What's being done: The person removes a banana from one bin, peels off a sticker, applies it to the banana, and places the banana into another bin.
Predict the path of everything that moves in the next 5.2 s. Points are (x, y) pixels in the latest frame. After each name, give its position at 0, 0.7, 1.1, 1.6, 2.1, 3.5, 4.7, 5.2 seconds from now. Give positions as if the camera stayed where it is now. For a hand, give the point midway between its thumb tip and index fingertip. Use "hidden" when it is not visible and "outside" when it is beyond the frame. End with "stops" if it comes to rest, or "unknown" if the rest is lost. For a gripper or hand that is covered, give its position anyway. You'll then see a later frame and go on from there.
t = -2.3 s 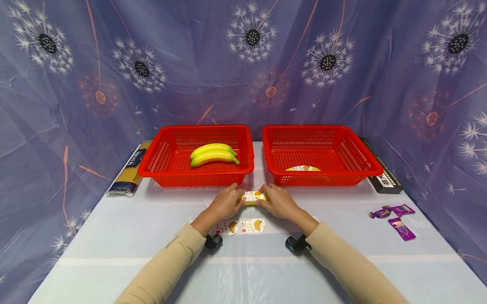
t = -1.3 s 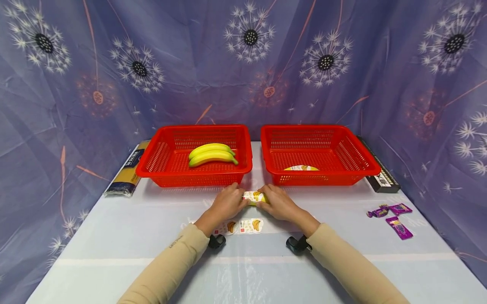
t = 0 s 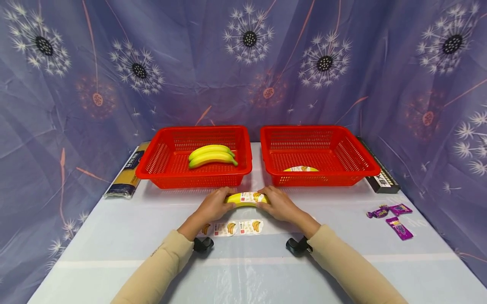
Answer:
yellow banana: (250, 199) (251, 200) (252, 201) (253, 201) (262, 191) (302, 165) stops
white banana sticker: (252, 197) (251, 199) (251, 199) (251, 199) (259, 188) (305, 163) (305, 167) (305, 167)
left hand: (236, 201) (234, 204) (233, 204) (233, 204) (242, 195) (291, 166) (205, 148) (198, 153)
right hand: (258, 201) (268, 204) (304, 188) (323, 175) (324, 176) (324, 176) (258, 180) (243, 163)

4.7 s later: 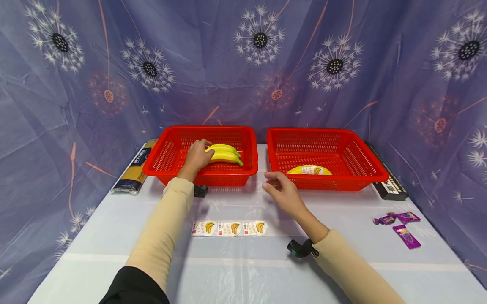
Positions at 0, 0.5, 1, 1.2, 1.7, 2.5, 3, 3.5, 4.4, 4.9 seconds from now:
yellow banana: (221, 156) (221, 156) (220, 156) (220, 154) (222, 157) (221, 161) (219, 153) (217, 127) (254, 196) (259, 199)
left hand: (212, 147) (205, 152) (204, 155) (204, 156) (205, 160) (203, 165) (200, 156) (196, 141) (235, 203) (244, 202)
right hand: (264, 181) (250, 163) (249, 163) (249, 167) (249, 168) (250, 169) (249, 167) (250, 166) (284, 201) (268, 223)

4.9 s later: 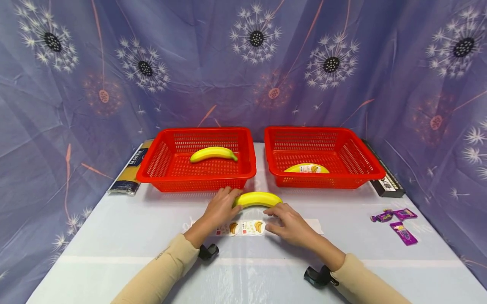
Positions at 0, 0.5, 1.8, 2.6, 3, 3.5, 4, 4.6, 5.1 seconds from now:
white banana sticker: (253, 227) (253, 227) (253, 228) (252, 229) (259, 232) (262, 218) (262, 216) (262, 198) (260, 197)
left hand: (242, 201) (240, 230) (238, 232) (237, 232) (237, 233) (249, 219) (252, 221) (252, 200) (250, 198)
right hand: (266, 222) (257, 228) (257, 226) (258, 230) (262, 230) (266, 220) (264, 218) (270, 202) (269, 199)

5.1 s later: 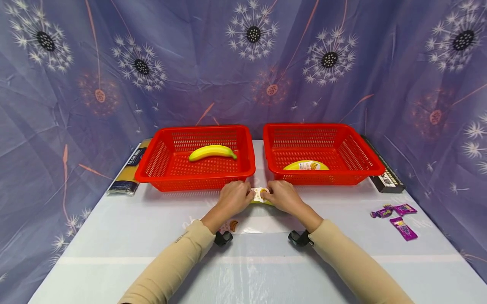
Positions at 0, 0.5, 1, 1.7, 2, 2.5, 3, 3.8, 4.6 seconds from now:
left hand: (249, 196) (248, 194) (250, 202) (249, 204) (251, 208) (250, 208) (252, 206) (250, 195) (252, 203)
right hand: (268, 196) (266, 195) (269, 201) (266, 207) (268, 207) (264, 204) (267, 202) (268, 201) (262, 199)

